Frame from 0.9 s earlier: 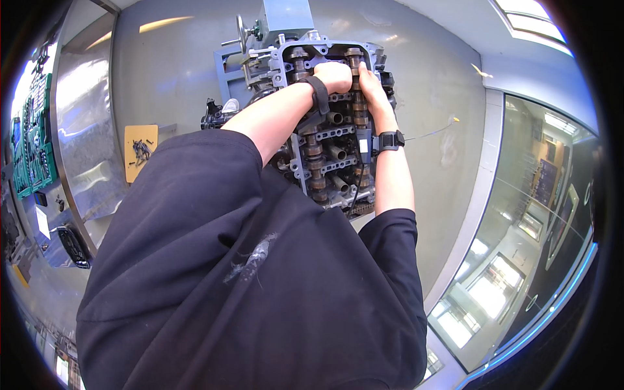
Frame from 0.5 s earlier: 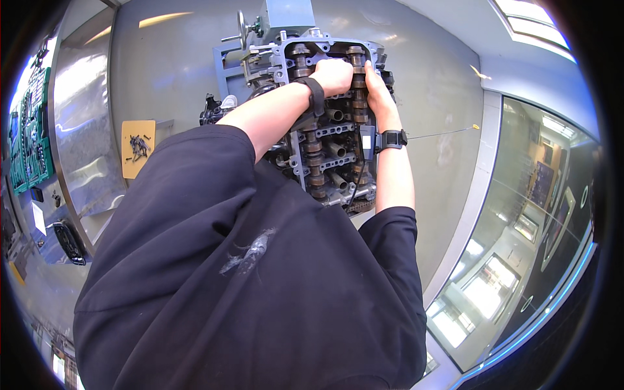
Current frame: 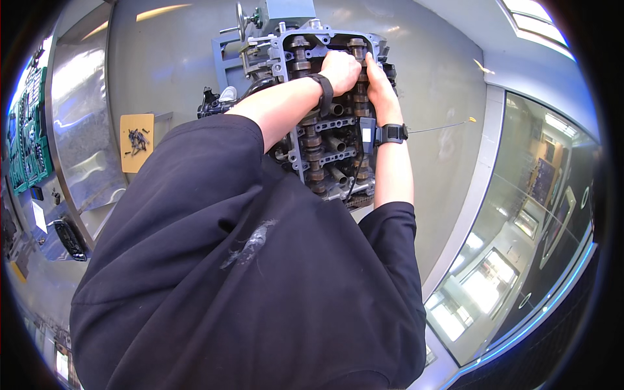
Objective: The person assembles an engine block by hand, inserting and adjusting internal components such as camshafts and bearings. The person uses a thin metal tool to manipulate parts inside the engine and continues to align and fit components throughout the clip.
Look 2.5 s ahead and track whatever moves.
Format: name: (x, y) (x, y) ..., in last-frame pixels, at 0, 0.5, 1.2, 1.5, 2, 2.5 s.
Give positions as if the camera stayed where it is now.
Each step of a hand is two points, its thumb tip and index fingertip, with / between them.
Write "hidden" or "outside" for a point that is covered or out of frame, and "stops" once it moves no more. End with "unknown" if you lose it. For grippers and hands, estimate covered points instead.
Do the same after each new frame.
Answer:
left hand: (350, 74)/(346, 73) (349, 70)/(346, 70) (347, 69)/(345, 68) (349, 69)/(348, 67) (312, 42)/(312, 38) (294, 42)/(293, 43)

